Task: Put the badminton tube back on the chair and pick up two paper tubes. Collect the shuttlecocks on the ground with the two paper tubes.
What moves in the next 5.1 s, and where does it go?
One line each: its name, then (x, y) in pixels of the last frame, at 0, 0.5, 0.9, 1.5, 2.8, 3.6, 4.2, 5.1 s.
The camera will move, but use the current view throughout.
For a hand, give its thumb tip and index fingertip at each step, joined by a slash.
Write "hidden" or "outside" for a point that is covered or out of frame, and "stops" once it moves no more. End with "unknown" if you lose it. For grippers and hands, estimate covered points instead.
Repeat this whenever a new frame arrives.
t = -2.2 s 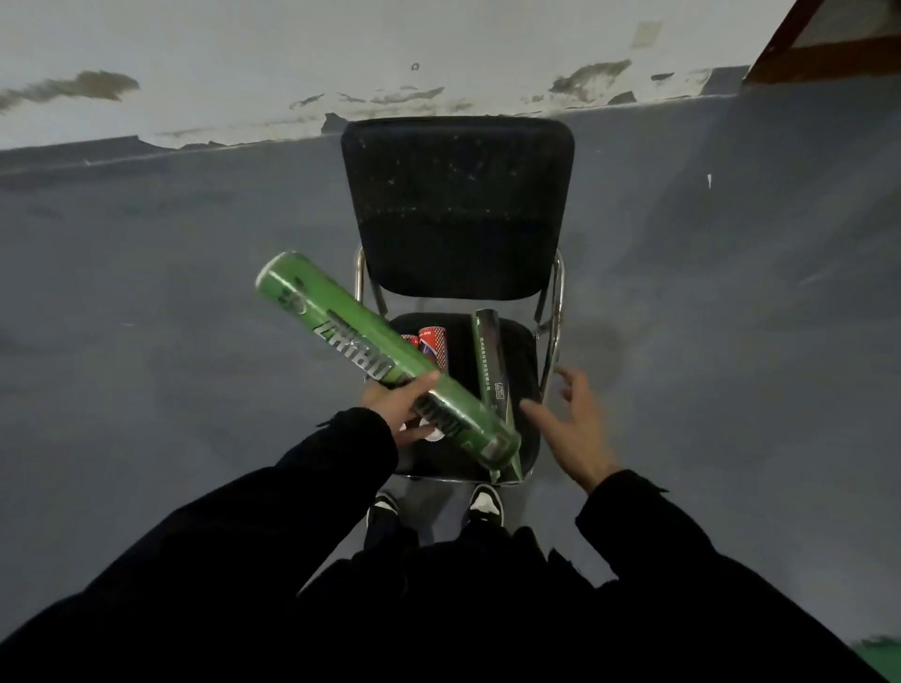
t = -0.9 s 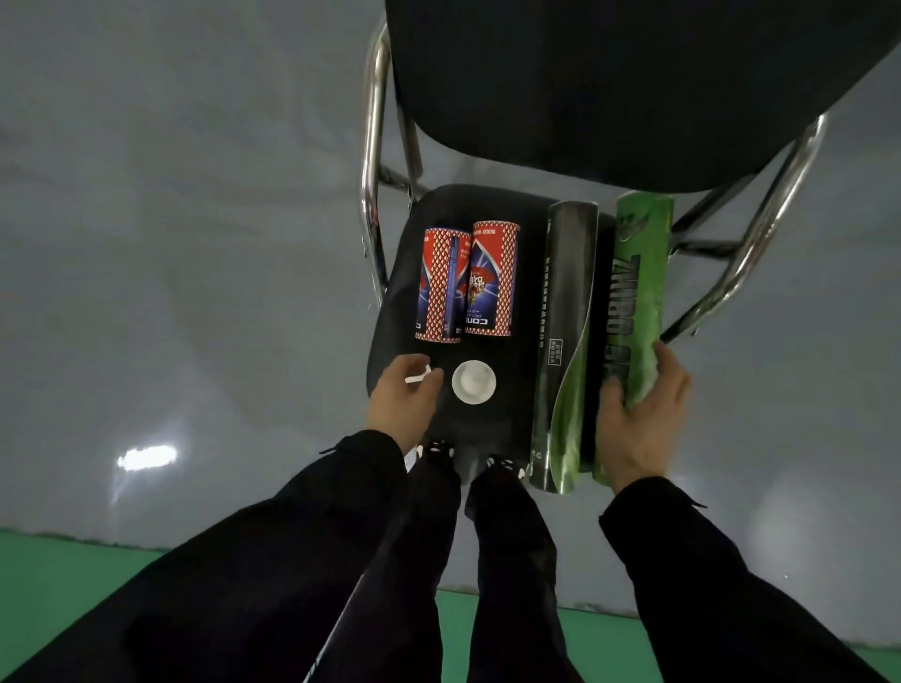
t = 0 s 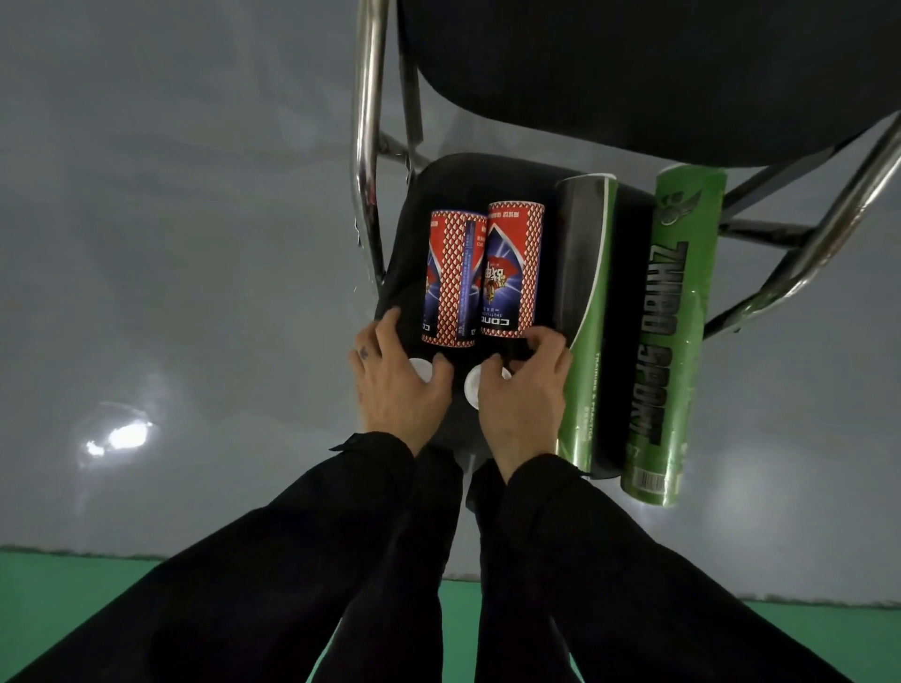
red and blue paper tube: (453, 279) (453, 284) (457, 284) hidden outside outside outside outside
red and blue paper tube: (511, 269) (509, 274) (539, 274) outside outside outside outside outside
left hand: (443, 357)/(394, 314) (471, 328)/(428, 301) (464, 316)/(427, 297) outside/(786, 537) outside outside outside outside
right hand: (494, 355)/(524, 335) (484, 323)/(540, 297) (519, 328)/(573, 308) outside outside outside outside outside

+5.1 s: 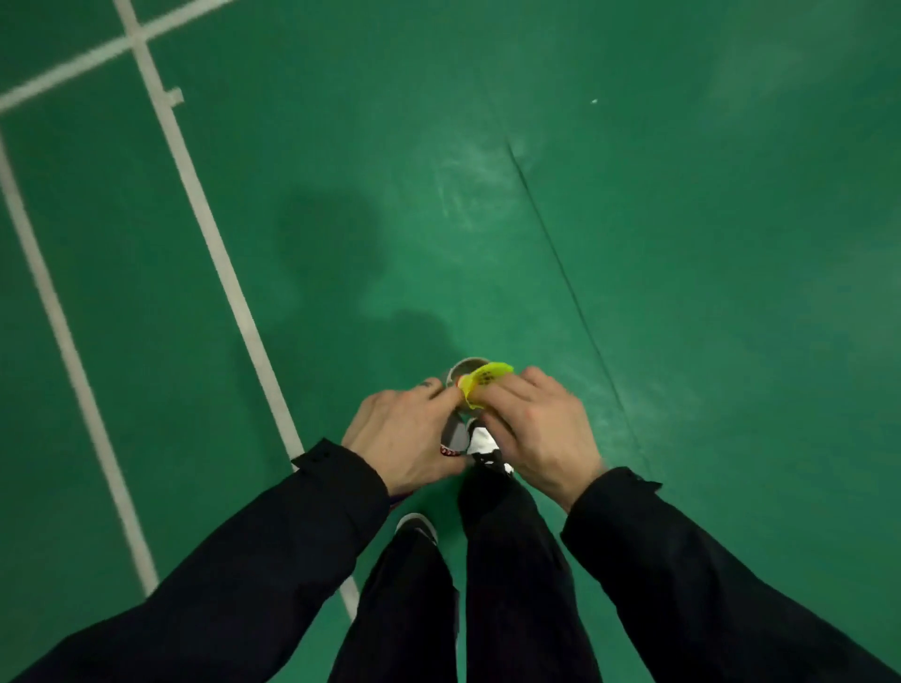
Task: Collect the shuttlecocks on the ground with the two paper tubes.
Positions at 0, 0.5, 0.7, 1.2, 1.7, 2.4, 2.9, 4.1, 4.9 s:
red and blue paper tube: (453, 439) (866, 179) outside outside outside outside outside outside outside
red and blue paper tube: (469, 380) (722, 194) outside outside outside outside outside outside outside
yellow shuttlecock: (484, 382) (606, 7) outside outside outside outside hidden hidden hidden
left hand: (481, 459)/(460, 403) (890, 232)/(840, 137) outside outside outside outside outside outside outside
right hand: (480, 408)/(474, 400) outside/(820, 155) outside outside outside outside outside outside outside

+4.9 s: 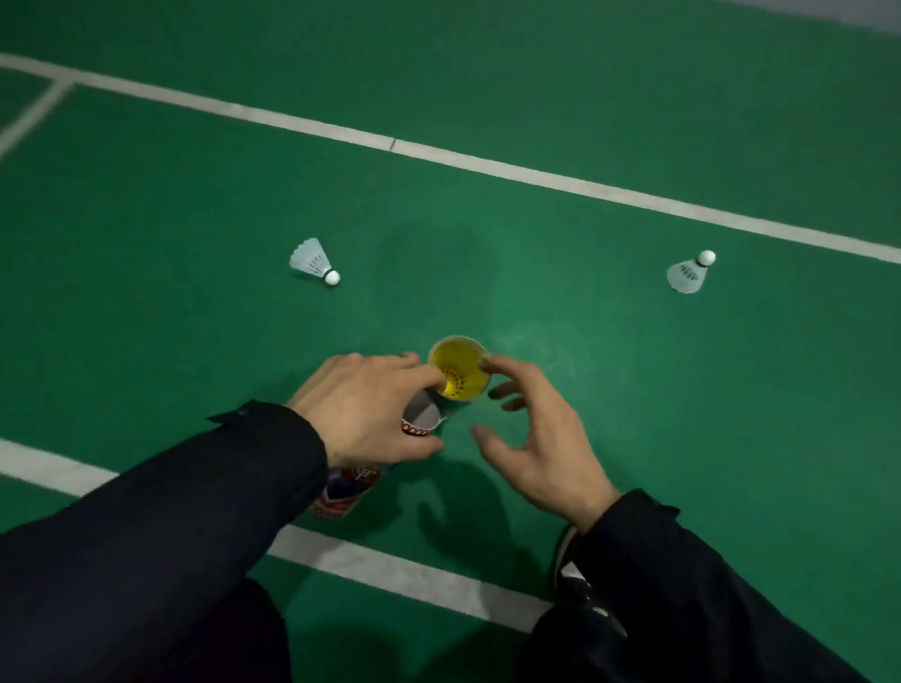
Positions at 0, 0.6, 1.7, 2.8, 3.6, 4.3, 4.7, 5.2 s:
red and blue paper tube: (380, 453) (282, 506) (324, 527) (342, 400) (237, 400) (327, 394) (557, 336) (616, 321)
red and blue paper tube: (458, 373) (376, 421) (315, 376) stops
yellow shuttlecock: (459, 369) (354, 423) (349, 442) hidden hidden hidden hidden hidden
white feather shuttlecock: (451, 399) (451, 399) (427, 377) (318, 355) (214, 378) hidden hidden hidden
white shuttlecock: (314, 262) (314, 262) (314, 262) (314, 262) (294, 266) (320, 377) (488, 335) (627, 300)
left hand: (451, 437)/(445, 386) (301, 474)/(262, 430) (379, 508)/(268, 450) (369, 353)/(324, 354) (295, 382)/(160, 315) (355, 409)/(304, 308) (535, 370)/(596, 263) (654, 319)/(635, 240)
right hand: (477, 428)/(482, 360) (353, 472)/(356, 402) (425, 400)/(442, 400) (377, 319)/(366, 308) (304, 257)/(307, 264) (349, 426)/(338, 429) (551, 346)/(544, 356) (706, 264)/(722, 237)

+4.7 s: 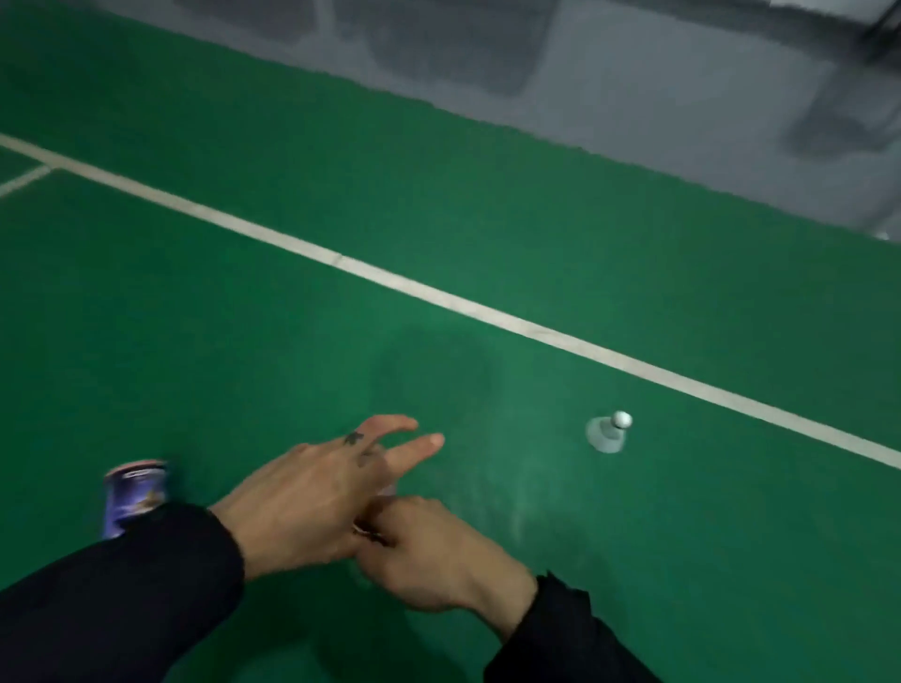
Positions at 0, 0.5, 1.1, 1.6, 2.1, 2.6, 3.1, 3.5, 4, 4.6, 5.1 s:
red and blue paper tube: (372, 517) (469, 492) (316, 510) (121, 648) outside outside outside outside outside hidden hidden
red and blue paper tube: (135, 500) (135, 500) (135, 500) (135, 500) (135, 500) (135, 500) (76, 544) (66, 560) (28, 583) outside hidden
white shuttlecock: (283, 511) (481, 469) (338, 463) hidden hidden hidden hidden hidden hidden hidden hidden
white shuttlecock: (610, 431) (610, 431) (380, 421) (169, 557) (116, 618) (69, 670) outside outside outside outside hidden
left hand: (346, 556)/(427, 432) (515, 493)/(503, 399) (384, 515)/(337, 347) (202, 599)/(153, 464) outside/(75, 555) outside/(49, 608) (38, 677)/outside (29, 656)/outside (11, 677)/outside unknown
right hand: (350, 537)/(351, 542) (600, 422)/(619, 394) (374, 442)/(407, 383) (147, 616)/(148, 555) outside outside outside/(7, 516) (95, 545)/(116, 509) (17, 651)/(69, 586) outside unknown

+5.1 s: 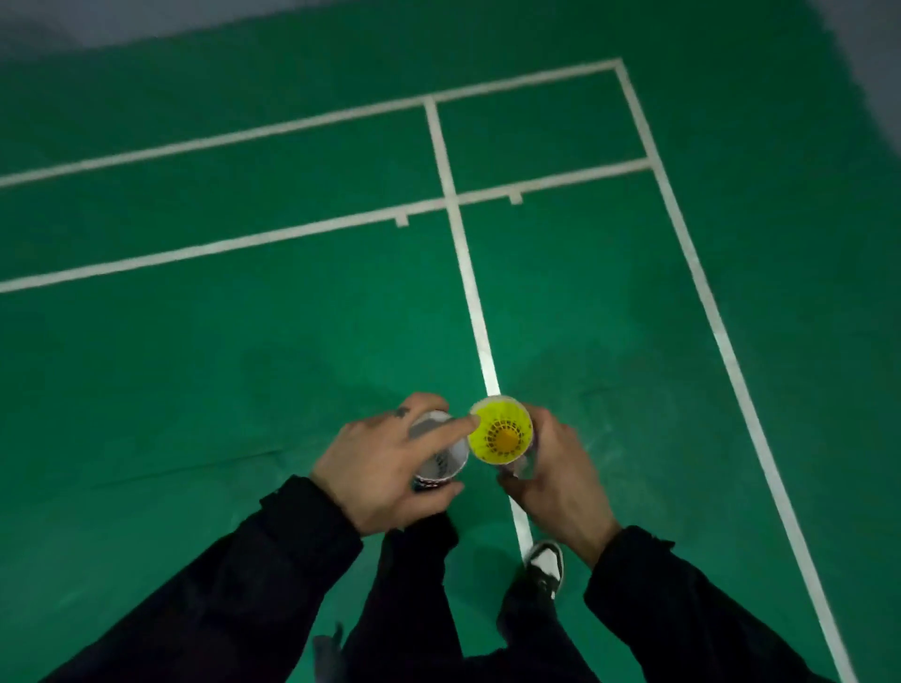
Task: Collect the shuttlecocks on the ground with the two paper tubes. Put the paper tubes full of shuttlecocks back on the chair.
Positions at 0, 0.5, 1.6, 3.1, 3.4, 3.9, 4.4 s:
red and blue paper tube: (438, 453) (77, 253) outside outside outside outside outside
red and blue paper tube: (503, 437) (196, 212) outside outside outside outside outside
yellow shuttlecock: (500, 431) (235, 215) outside outside outside outside outside
white shuttlecock: (439, 448) (74, 244) outside outside outside outside outside
left hand: (464, 482)/(470, 414) (119, 273)/(72, 167) outside outside outside outside outside
right hand: (498, 477)/(507, 417) (196, 278)/(208, 208) outside outside outside outside outside

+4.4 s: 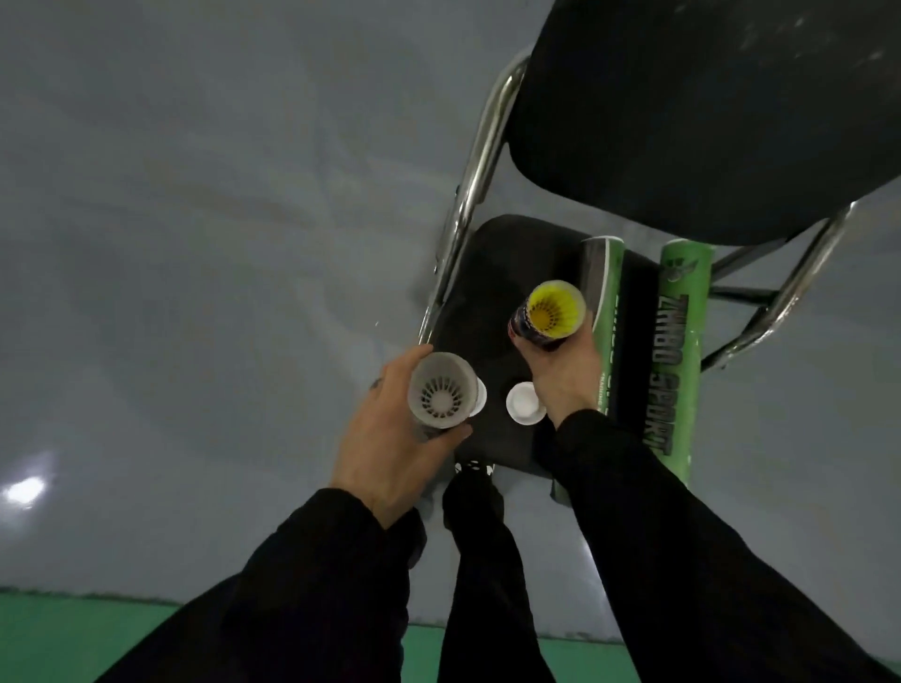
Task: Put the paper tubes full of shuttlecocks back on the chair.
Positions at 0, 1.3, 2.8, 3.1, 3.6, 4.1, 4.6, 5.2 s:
red and blue paper tube: (442, 391) (487, 411) (426, 414) (494, 373) (508, 356) stops
white round tube lid: (477, 396) hidden (469, 387) (604, 316) (561, 321) (546, 331) (551, 322) (540, 320)
white round tube lid: (525, 403) (505, 400) (425, 402) (495, 363) (508, 350) stops
yellow shuttlecock: (555, 310) (577, 324) (577, 324) (577, 324) hidden hidden hidden hidden
left hand: (467, 427)/(433, 350) (507, 445)/(483, 363) (459, 438)/(426, 388) (523, 395)/(487, 337) (529, 375)/(497, 324) (524, 379)/(491, 330) (527, 378)/(493, 327) (531, 375)/(489, 315)
right hand: (512, 333)/(557, 310) (493, 431)/(493, 379) (465, 412)/(477, 405) (586, 341)/(601, 339) (550, 347)/(568, 347) (541, 362)/(545, 307) (545, 361)/(527, 304) (521, 360)/(514, 301)

